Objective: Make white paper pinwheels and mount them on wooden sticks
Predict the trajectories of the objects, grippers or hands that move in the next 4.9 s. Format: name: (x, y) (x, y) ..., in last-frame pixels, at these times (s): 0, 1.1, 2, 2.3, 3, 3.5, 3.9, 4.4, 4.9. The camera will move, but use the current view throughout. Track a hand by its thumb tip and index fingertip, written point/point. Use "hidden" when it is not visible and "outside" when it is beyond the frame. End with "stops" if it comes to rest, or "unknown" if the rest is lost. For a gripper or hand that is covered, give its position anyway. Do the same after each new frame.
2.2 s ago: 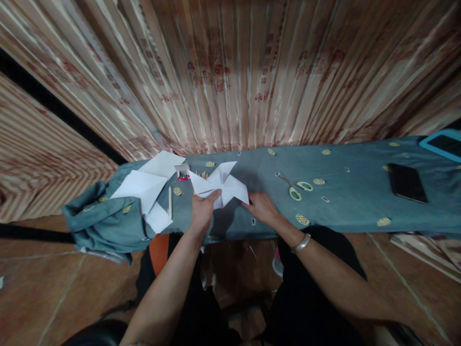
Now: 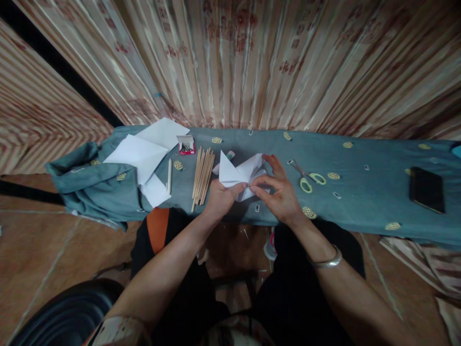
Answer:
white paper pinwheel: (243, 176) (242, 180) (242, 179) (243, 179) (241, 179) (247, 182) (249, 182) stops

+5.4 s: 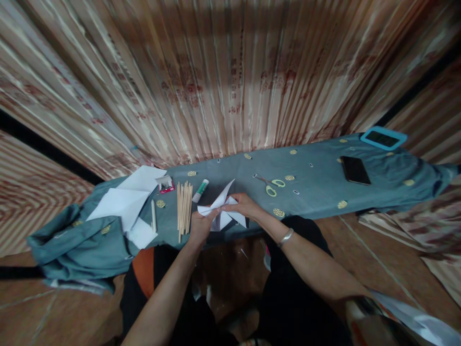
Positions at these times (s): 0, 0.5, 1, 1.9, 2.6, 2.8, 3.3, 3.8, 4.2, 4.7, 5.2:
white paper pinwheel: (221, 207) (221, 209) (220, 206) (220, 208) (229, 195) (229, 195) (228, 195) (230, 195) (235, 210) (243, 231) (237, 229)
wooden stick: hidden hidden hidden hidden hidden hidden (192, 200) (197, 198) (220, 213) (231, 245) (232, 244)
left hand: (222, 208)/(218, 206) (223, 210)/(219, 208) (222, 208)/(215, 202) (223, 211)/(217, 206) (190, 216)/(193, 209) (189, 215)/(193, 209) (191, 216)/(193, 212) (191, 216)/(194, 210) (223, 225)/(223, 225) (232, 254)/(233, 259) (229, 255)/(232, 262)
right hand: (219, 212)/(224, 207) (220, 211)/(221, 207) (219, 209)/(220, 205) (219, 212)/(221, 208) (231, 196)/(232, 194) (231, 196)/(233, 194) (230, 197)/(231, 194) (232, 198)/(233, 194) (235, 212)/(232, 212) (246, 229)/(241, 231) (241, 225)/(236, 226)

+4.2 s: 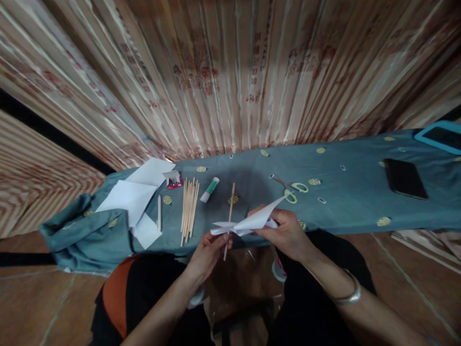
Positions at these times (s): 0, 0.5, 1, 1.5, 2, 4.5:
white paper pinwheel: (249, 223) (255, 245) (248, 240) (250, 239) (255, 243) (254, 244)
wooden stick: (230, 220) (240, 256) (241, 252) (249, 249) (252, 253) (256, 250)
left hand: (232, 236)/(232, 234) (241, 268)/(240, 271) (236, 267)/(239, 273) (234, 267)/(238, 279) (233, 271)/(237, 278) (230, 271)/(237, 278)
right hand: (248, 226)/(245, 225) (260, 243)/(253, 245) (253, 236)/(246, 236) (252, 235)/(246, 235) (254, 239)/(248, 237) (253, 239)/(249, 243)

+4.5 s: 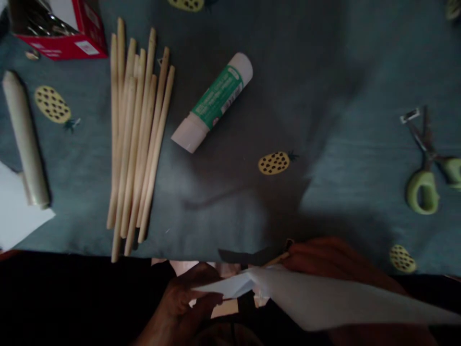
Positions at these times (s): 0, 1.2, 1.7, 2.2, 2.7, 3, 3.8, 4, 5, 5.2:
white paper pinwheel: (299, 294) (260, 225) (260, 219) (258, 218) (262, 218) (260, 218) (292, 245) (302, 253) (368, 53) (363, 65)
wooden stick: (277, 259) (227, 310) (231, 331) outside (243, 334) (247, 342) outside outside (318, 261) (317, 268)
left hand: (222, 293)/(233, 305) (238, 341)/(233, 297) outside/(234, 310) outside/(245, 328) outside/(245, 318) outside/(250, 324) outside/(257, 333) outside/(263, 343) unknown
right hand: (299, 284)/(277, 269) (280, 254)/(273, 232) (275, 251)/(278, 236) (274, 250)/(279, 233) (275, 247)/(276, 229) (273, 248)/(276, 230) (307, 296)/(306, 260) unknown

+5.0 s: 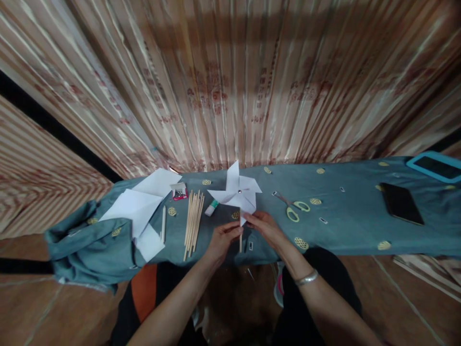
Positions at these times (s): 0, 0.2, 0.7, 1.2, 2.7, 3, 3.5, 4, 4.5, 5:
white paper pinwheel: (239, 192) (239, 194) (242, 189) (242, 185) (219, 221) (216, 224) (216, 223) (235, 212) (235, 217) (225, 219)
wooden stick: (241, 225) (243, 228) (246, 223) (242, 221) (248, 219) (217, 200) (216, 200) (202, 185) (233, 194) (224, 197)
metal thumbtack: (240, 191) (240, 193) (242, 189) (241, 185) hidden hidden hidden (235, 212) (232, 216) (224, 218)
left hand: (246, 229)/(244, 224) (247, 231)/(245, 225) (251, 238)/(250, 235) (247, 233)/(245, 229) (232, 247)/(235, 247) (205, 229)/(206, 224) (203, 227)/(203, 222) (198, 214)/(198, 211) (220, 220)/(221, 216) (214, 218)/(214, 213)
right hand: (245, 214)/(241, 215) (241, 216)/(239, 217) (246, 210)/(244, 210) (261, 203)/(255, 210) (233, 220)/(230, 219) (223, 226)/(221, 225) (223, 223)/(221, 227) (236, 212)/(235, 212) (233, 210)/(229, 211) (240, 205)/(232, 212)

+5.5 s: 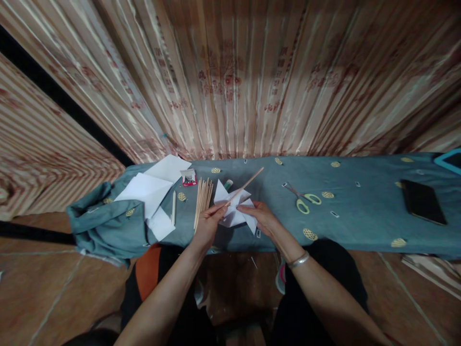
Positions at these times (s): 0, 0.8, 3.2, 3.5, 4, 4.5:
white paper pinwheel: (236, 208) (245, 200) (290, 220) (294, 217) stops
wooden stick: (243, 186) (240, 184) (274, 207) (276, 206) (279, 206) (279, 209)
left hand: (230, 207)/(230, 202) (227, 206)/(226, 201) (270, 218)/(264, 212) (270, 221)/(260, 219) (271, 223)/(259, 225) (268, 223)/(260, 218)
right hand: (237, 208)/(236, 206) (247, 202)/(248, 198) (294, 222)/(291, 202) (295, 223)/(295, 200) (298, 221)/(295, 201) (298, 220)/(294, 202)

